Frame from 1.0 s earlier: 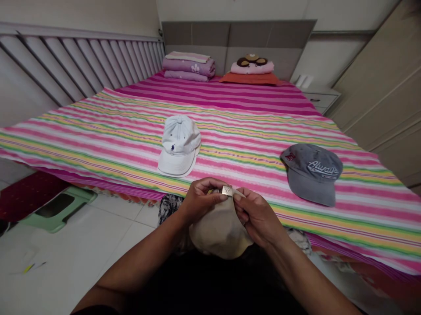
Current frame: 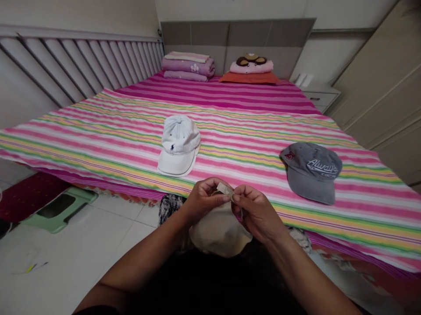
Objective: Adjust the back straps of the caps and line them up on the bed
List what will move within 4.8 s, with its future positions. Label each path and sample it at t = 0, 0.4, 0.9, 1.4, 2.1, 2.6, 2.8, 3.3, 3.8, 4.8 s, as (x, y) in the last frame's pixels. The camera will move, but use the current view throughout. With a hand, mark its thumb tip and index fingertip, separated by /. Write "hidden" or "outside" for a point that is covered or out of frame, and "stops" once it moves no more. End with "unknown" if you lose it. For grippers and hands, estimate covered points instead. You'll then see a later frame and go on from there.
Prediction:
beige baseball cap: (218, 227) (218, 225) (216, 226) (216, 226) (215, 226) (214, 224) (215, 224) (216, 225) (216, 226) (233, 228)
left hand: (231, 200)/(230, 189) (225, 194)/(222, 185) (221, 186)/(222, 188) (219, 189)/(219, 189) (222, 190)/(220, 190) (217, 186)/(214, 191) (216, 186)/(214, 190) (219, 189)/(216, 192) (218, 190)/(214, 192) (219, 189)/(221, 179)
right hand: (233, 195)/(236, 197) (233, 194)/(235, 200) (232, 192)/(234, 196) (234, 192)/(234, 204) (228, 194)/(231, 200) (235, 190)/(226, 206) (236, 194)/(232, 209) (226, 197)/(230, 205) (230, 194)/(232, 209) (255, 182)/(257, 195)

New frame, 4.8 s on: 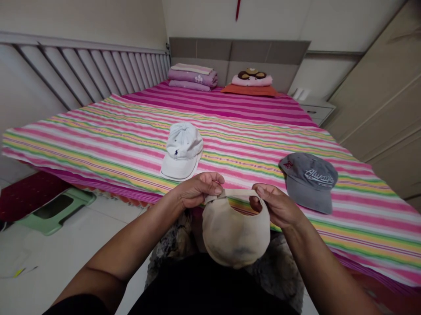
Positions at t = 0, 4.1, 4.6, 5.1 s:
beige baseball cap: (236, 231) (246, 198) (247, 191) (270, 167)
left hand: (222, 193)/(224, 184) (228, 186)/(241, 190) (230, 183)/(236, 182) (236, 178)/(242, 180)
right hand: (256, 188)/(258, 201) (256, 201)/(250, 206) (270, 225)/(266, 221) (278, 194)/(279, 194)

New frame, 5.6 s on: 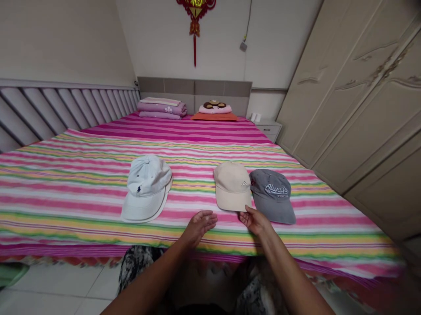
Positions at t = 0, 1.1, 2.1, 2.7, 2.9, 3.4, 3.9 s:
beige baseball cap: (232, 186) (234, 190) (222, 195) stops
white baseball cap: (147, 186) (147, 186) (147, 186) (147, 186) (147, 186) (145, 176) (185, 185)
left hand: (211, 216)/(211, 213) (211, 218)/(212, 215) (195, 223)/(195, 220) (138, 222)/(136, 224) (137, 219)/(136, 222) (134, 201)/(130, 201) (170, 236)/(170, 220)
right hand: (244, 206)/(244, 208) (248, 213)/(253, 213) (238, 226)/(241, 229) (201, 251)/(204, 253) (200, 254)/(204, 257) (200, 256)/(204, 259) (210, 199)/(200, 199)

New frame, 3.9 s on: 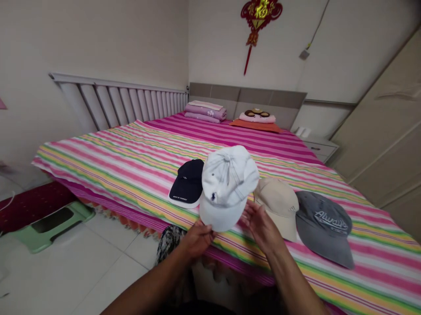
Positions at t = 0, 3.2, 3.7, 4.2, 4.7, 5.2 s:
white baseball cap: (227, 185) (240, 247) (242, 265) (230, 278) (228, 283) (228, 285)
right hand: (260, 205)/(246, 202) (282, 227)/(267, 223) (296, 254)/(274, 245) (298, 239)/(296, 248) (258, 236)/(261, 240) (247, 241)/(251, 240)

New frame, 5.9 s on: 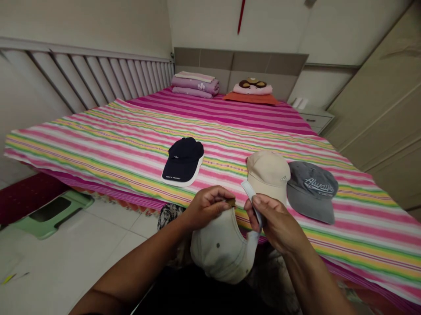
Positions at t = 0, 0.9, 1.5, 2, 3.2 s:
left hand: (232, 206)/(234, 199) (228, 204)/(231, 196) (227, 204)/(232, 197) (226, 205)/(234, 190) (227, 208)/(232, 185)
right hand: (252, 196)/(247, 208) (241, 202)/(248, 212) (238, 203)/(243, 214) (237, 202)/(243, 212) (234, 204)/(239, 215)

